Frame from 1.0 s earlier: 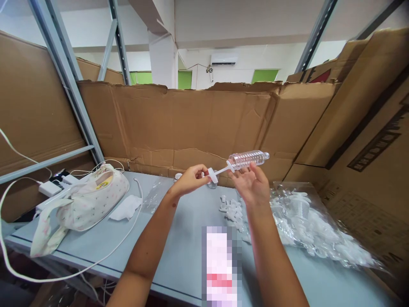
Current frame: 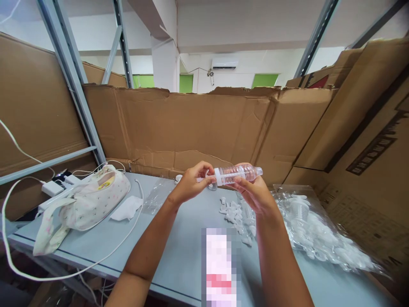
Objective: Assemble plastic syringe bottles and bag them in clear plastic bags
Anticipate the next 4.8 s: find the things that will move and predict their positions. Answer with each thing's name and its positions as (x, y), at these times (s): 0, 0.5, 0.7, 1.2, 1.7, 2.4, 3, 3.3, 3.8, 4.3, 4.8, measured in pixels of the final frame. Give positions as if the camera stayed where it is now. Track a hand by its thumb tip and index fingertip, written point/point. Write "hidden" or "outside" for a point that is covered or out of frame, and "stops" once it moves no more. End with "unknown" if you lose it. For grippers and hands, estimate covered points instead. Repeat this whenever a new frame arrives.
white syringe plunger with collar: (217, 177) (216, 181) (216, 181) (219, 179) (212, 164) (272, 172) (268, 173) (250, 181) (246, 181) (289, 183) (256, 188)
clear ribbed syringe barrel: (240, 174) (240, 179) (239, 179) (241, 175) (226, 149) (288, 149) (253, 159) (230, 173) (227, 175) (228, 174) (233, 179)
small white nozzle tip: hidden hidden hidden hidden hidden hidden (220, 200) (208, 171) (207, 169) (209, 171) (213, 173)
left hand: (215, 178)/(211, 176) (216, 178)/(210, 176) (218, 182)/(216, 173) (215, 183)/(224, 171) (213, 169)/(209, 157) (225, 207)/(233, 201) (219, 207)/(221, 207) (207, 167)/(207, 167) (213, 171)/(212, 167) (213, 168)/(211, 168) (215, 175)/(218, 169)
right hand: (234, 177)/(238, 168) (232, 189)/(235, 172) (232, 189)/(234, 172) (230, 183)/(236, 169) (225, 175)/(229, 159) (273, 166)/(277, 160) (252, 172)/(257, 163) (237, 184)/(237, 171) (236, 183)/(235, 170) (242, 178)/(237, 167) (240, 191)/(240, 173)

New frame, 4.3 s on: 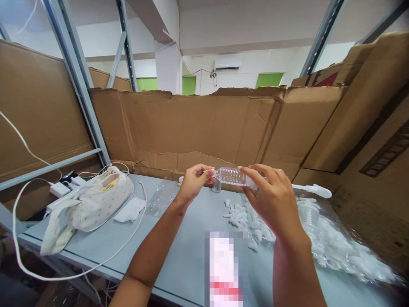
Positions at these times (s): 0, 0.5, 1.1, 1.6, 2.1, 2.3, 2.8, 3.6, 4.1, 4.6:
white syringe plunger with collar: (297, 187) (261, 191) (300, 189) (303, 184) (304, 185) (300, 190) (307, 188) (315, 185) (311, 189) (317, 194)
clear ribbed syringe barrel: (232, 177) (237, 182) (233, 180) (234, 177) (236, 177) (236, 178) (237, 179) (237, 179) (241, 181) (242, 182)
small white nozzle tip: (212, 173) (216, 175) (216, 177) (215, 175) (215, 174) (215, 174) (214, 176) (214, 177) (217, 177) (219, 178)
left hand: (216, 170)/(214, 170) (218, 178)/(221, 171) (217, 167)/(213, 179) (215, 167)/(210, 177) (222, 175)/(213, 175) (218, 179)/(218, 176) (220, 180)/(217, 175) (221, 175)/(209, 178) (223, 182)/(215, 178) (224, 182)/(212, 182)
right hand: (246, 181)/(241, 169) (244, 194)/(245, 175) (247, 185)/(241, 172) (253, 181)/(243, 170) (251, 180)/(245, 170) (244, 186)/(243, 169) (250, 184)/(247, 170) (254, 183)/(248, 172) (253, 188)/(250, 172) (253, 191)/(251, 172)

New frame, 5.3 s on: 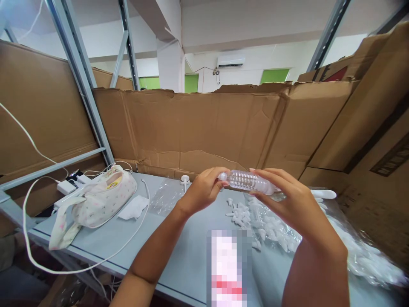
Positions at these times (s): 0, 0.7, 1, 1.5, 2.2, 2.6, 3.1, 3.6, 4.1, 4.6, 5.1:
white syringe plunger with collar: (316, 194) (316, 188) (314, 190) (315, 193) (312, 193) (264, 188) (269, 192) (266, 190) (261, 187) (245, 197) (232, 190)
clear ribbed syringe barrel: (243, 181) (242, 184) (243, 185) (243, 183) (238, 181) (240, 181) (244, 185) (241, 184) (236, 180) (224, 189) (214, 180)
small white nozzle tip: (222, 177) (222, 182) (221, 182) (220, 181) (218, 176) (217, 175) (223, 179) (218, 177) (216, 174) (199, 178) (194, 169)
left hand: (228, 181)/(231, 175) (226, 179)/(215, 193) (230, 182)/(224, 190) (232, 190)/(224, 182) (222, 175)/(219, 176) (223, 179)/(222, 170) (225, 185)/(230, 176) (225, 181)/(223, 180) (216, 170)/(217, 178) (210, 173)/(194, 188) (204, 162)/(193, 179)
right hand: (253, 189)/(250, 171) (253, 190)/(249, 175) (253, 191)/(248, 175) (253, 192)/(250, 175) (249, 190)/(247, 172) (247, 192)/(245, 171) (252, 197)/(248, 174) (250, 194)/(246, 173) (246, 190)/(243, 170) (230, 200)/(221, 183) (217, 191)/(215, 175)

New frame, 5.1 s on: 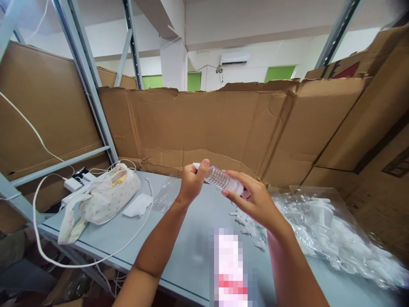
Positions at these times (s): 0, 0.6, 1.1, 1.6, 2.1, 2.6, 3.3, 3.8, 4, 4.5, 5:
white syringe plunger with collar: (238, 188) (238, 189) (246, 210) (247, 188) (241, 197) (252, 180) (299, 184) (285, 183) (281, 180) (261, 179) (251, 173)
clear ribbed syringe barrel: (219, 178) (220, 180) (229, 201) (226, 179) (226, 191) (221, 175) (262, 171) (251, 171) (248, 168) (240, 165) (233, 161)
small white nozzle tip: (199, 167) (198, 169) (203, 188) (205, 169) (203, 182) (192, 169) (233, 159) (225, 160) (225, 157) (217, 148) (214, 146)
clear plastic bag: (166, 194) (166, 194) (166, 194) (166, 194) (166, 194) (166, 194) (166, 194) (172, 199) (174, 196) (194, 185) (220, 174)
left hand: (210, 161)/(198, 178) (210, 162)/(194, 177) (221, 186)/(198, 193) (217, 164)/(203, 179) (215, 175)/(198, 189) (196, 158)/(193, 175) (191, 187)/(190, 186) (165, 213)/(170, 212) (169, 208)/(171, 210) (184, 186)/(186, 186) (226, 200)/(227, 199)
right hand: (223, 190)/(220, 174) (221, 190)/(217, 176) (238, 201)/(218, 199) (230, 191)/(228, 172) (230, 201)/(215, 183) (287, 165)/(255, 154) (284, 185)/(288, 169) (268, 185)/(271, 168) (265, 181)/(268, 162) (264, 171)/(252, 162) (254, 169)/(251, 161)

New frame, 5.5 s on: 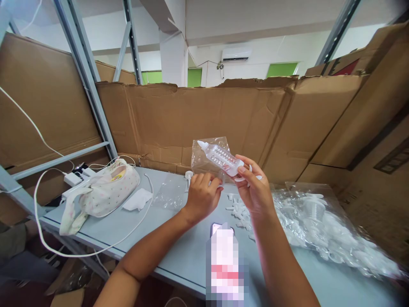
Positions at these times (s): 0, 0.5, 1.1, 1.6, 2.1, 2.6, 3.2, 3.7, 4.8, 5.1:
white syringe plunger with collar: (240, 170) (235, 168) (236, 169) (270, 164) (286, 167) (295, 164) (276, 163) (269, 202) (230, 179) (231, 180)
clear ribbed syringe barrel: (221, 158) (221, 155) (221, 156) (259, 146) (266, 147) (281, 143) (264, 145) (233, 180) (220, 169) (218, 169)
small white nozzle tip: (203, 145) (206, 140) (207, 141) (247, 127) (246, 125) (265, 119) (253, 123) (210, 166) hidden hidden
clear plastic bag: (210, 159) (201, 158) (207, 162) (239, 171) (254, 155) (260, 157) (247, 152) (225, 147) (218, 158) (218, 163)
left hand: (221, 188)/(220, 185) (230, 187)/(229, 181) (227, 182)/(228, 184) (236, 204)/(237, 208) (232, 167)/(221, 160) (228, 175)/(225, 167) (223, 174)/(232, 156) (215, 170)/(212, 147) (226, 187)/(235, 157) (237, 198)/(249, 171)
right hand: (239, 168)/(239, 159) (239, 165)/(237, 158) (238, 164)/(237, 158) (268, 159)/(278, 153) (282, 168)/(296, 153) (294, 163)/(308, 151) (277, 159)/(283, 153) (249, 202)/(248, 182) (236, 183)/(227, 172) (239, 185)/(228, 179)

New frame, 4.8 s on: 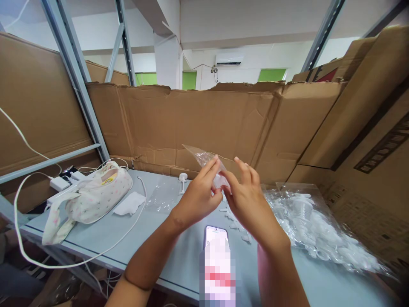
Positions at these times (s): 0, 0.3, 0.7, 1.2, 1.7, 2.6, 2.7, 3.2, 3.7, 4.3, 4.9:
white syringe plunger with collar: (222, 181) (222, 182) (224, 183) (217, 188) (209, 184) (266, 162) (268, 162) (263, 166) (253, 165) (246, 167) (236, 170)
clear ribbed syringe barrel: (212, 171) (210, 171) (219, 193) (214, 196) (200, 196) (245, 173) (248, 173) (251, 180) (246, 183) (239, 185) (231, 189)
clear plastic bag: (204, 162) (205, 166) (220, 186) (219, 184) (210, 170) (274, 152) (273, 153) (258, 158) (251, 167) (242, 165) (236, 169)
left hand: (217, 189)/(226, 159) (229, 199)/(239, 173) (220, 183)/(230, 175) (214, 178)/(216, 179) (191, 155)/(185, 161) (235, 217)/(239, 211) (233, 223)/(239, 214) (229, 221)/(232, 217) (227, 221)/(231, 217) unknown
right hand: (228, 185)/(219, 174) (231, 186)/(220, 180) (232, 187)/(224, 179) (232, 183)/(229, 178) (240, 195)/(228, 162) (273, 160)/(274, 158) (275, 158)/(272, 159) (274, 157)/(259, 158) (259, 159)/(249, 158) (255, 159)/(244, 159) (238, 168)/(238, 163)

